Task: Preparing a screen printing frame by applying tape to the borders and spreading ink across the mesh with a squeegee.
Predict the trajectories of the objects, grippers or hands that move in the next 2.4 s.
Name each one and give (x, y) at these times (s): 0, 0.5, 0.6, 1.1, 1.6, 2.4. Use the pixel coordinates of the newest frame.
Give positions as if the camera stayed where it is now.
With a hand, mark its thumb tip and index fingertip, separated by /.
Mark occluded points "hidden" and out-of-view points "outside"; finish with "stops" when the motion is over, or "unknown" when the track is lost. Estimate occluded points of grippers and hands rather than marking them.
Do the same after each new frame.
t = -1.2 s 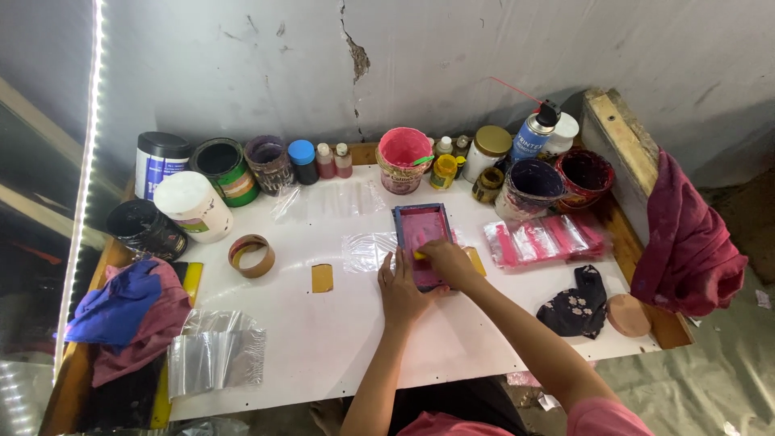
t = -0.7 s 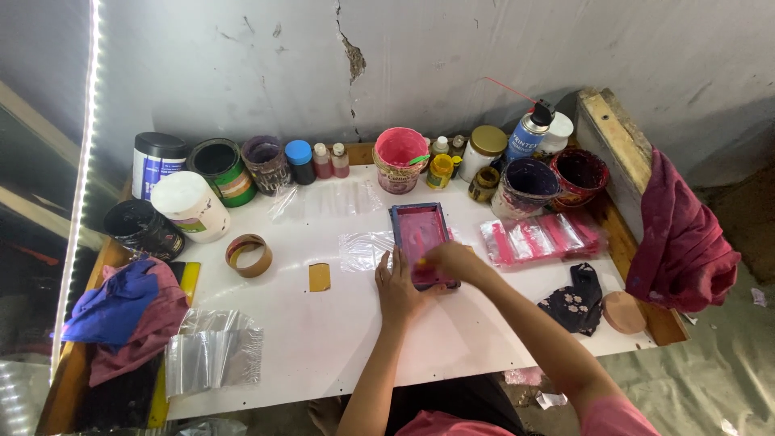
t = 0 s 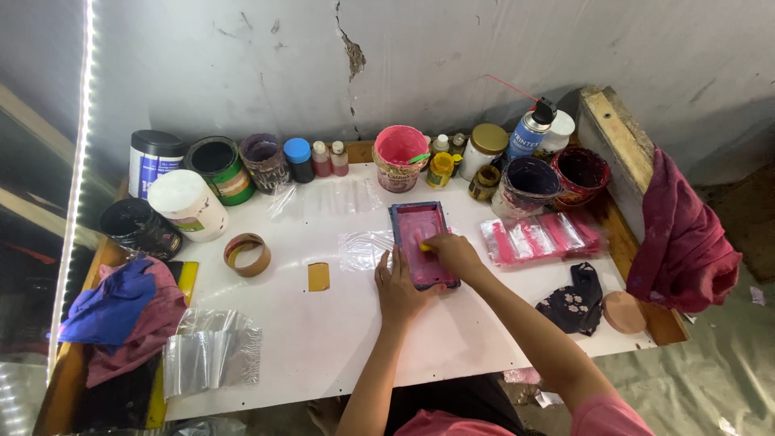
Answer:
small yellow squeegee: (425, 247) (428, 254) (430, 240) (412, 240) (408, 226) (413, 222)
right hand: (433, 247)/(421, 244) (431, 263)/(429, 257) (429, 250)/(433, 247) (412, 245)/(418, 249) (410, 235)/(414, 236) (419, 225)/(412, 221)

